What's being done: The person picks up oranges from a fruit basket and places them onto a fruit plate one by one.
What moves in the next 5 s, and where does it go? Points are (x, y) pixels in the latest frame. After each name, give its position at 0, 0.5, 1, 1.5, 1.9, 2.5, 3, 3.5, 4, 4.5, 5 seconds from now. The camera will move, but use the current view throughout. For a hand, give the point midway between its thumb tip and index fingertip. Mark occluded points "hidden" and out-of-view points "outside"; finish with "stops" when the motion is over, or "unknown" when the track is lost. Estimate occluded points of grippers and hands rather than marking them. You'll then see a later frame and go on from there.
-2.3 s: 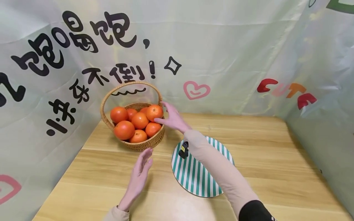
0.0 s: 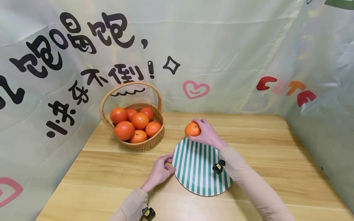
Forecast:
small orange: (192, 130) (194, 138) (194, 140) stops
medium orange: (124, 131) (124, 131) (124, 131) (124, 131) (124, 131) (124, 131) (124, 131) (129, 129) (127, 129) (129, 126) (142, 129)
left hand: (177, 164) (177, 164) (177, 164) (177, 164) (177, 164) (177, 164) (161, 141) (137, 127) (132, 130) (134, 126) (150, 130)
right hand: (193, 130) (194, 137) (194, 140) (193, 141) (193, 141) (201, 141) (231, 155) (232, 161) stops

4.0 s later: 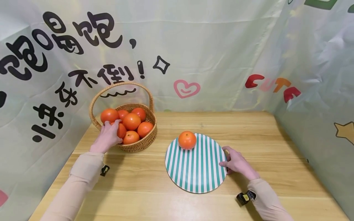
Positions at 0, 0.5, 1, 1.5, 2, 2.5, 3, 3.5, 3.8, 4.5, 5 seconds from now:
medium orange: (118, 130) (120, 127) (133, 130) (153, 139) (166, 147) (173, 152) stops
left hand: (123, 131) (125, 127) (142, 130) (159, 138) (172, 148) (178, 152) (180, 154) (180, 155) unknown

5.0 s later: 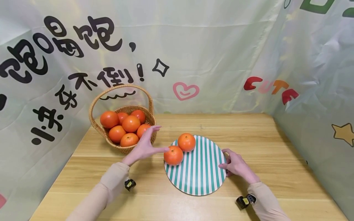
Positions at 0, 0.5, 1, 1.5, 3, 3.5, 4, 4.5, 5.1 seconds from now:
large orange: (109, 120) (109, 120) (112, 118) (111, 118) (136, 119) (158, 134) (177, 157) (185, 174) (184, 176)
left hand: (167, 138) (127, 109) (117, 115) (119, 118) (142, 118) (165, 136) (183, 162) (191, 180) (191, 185)

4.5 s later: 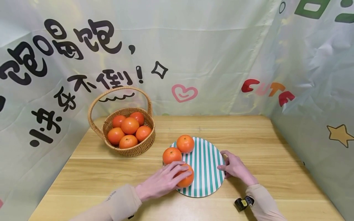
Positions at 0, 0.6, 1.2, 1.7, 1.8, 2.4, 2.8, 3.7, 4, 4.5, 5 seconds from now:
left hand: (190, 181) (190, 186) (188, 185) (188, 185) (188, 184) (188, 186) (185, 177) (129, 119) (131, 116) (135, 120) (136, 120)

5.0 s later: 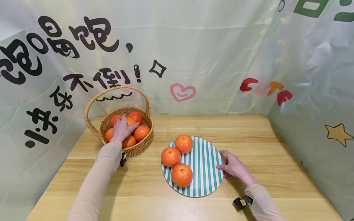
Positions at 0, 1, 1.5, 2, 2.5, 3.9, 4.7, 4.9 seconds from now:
yellowish orange: (129, 123) (122, 119) (118, 120) (128, 119) (136, 123) (172, 137) (185, 146) (186, 148)
left hand: (134, 119) (128, 112) (119, 111) (128, 111) (140, 119) (178, 135) (191, 145) (194, 147)

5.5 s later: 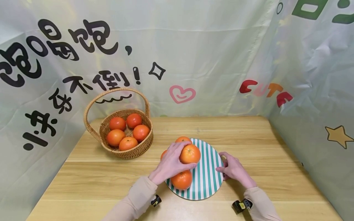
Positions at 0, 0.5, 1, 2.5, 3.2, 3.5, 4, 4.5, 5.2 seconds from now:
left hand: (197, 154) (197, 156) (198, 157) (197, 157) (154, 124) (136, 117) (132, 122) (143, 129) (146, 131)

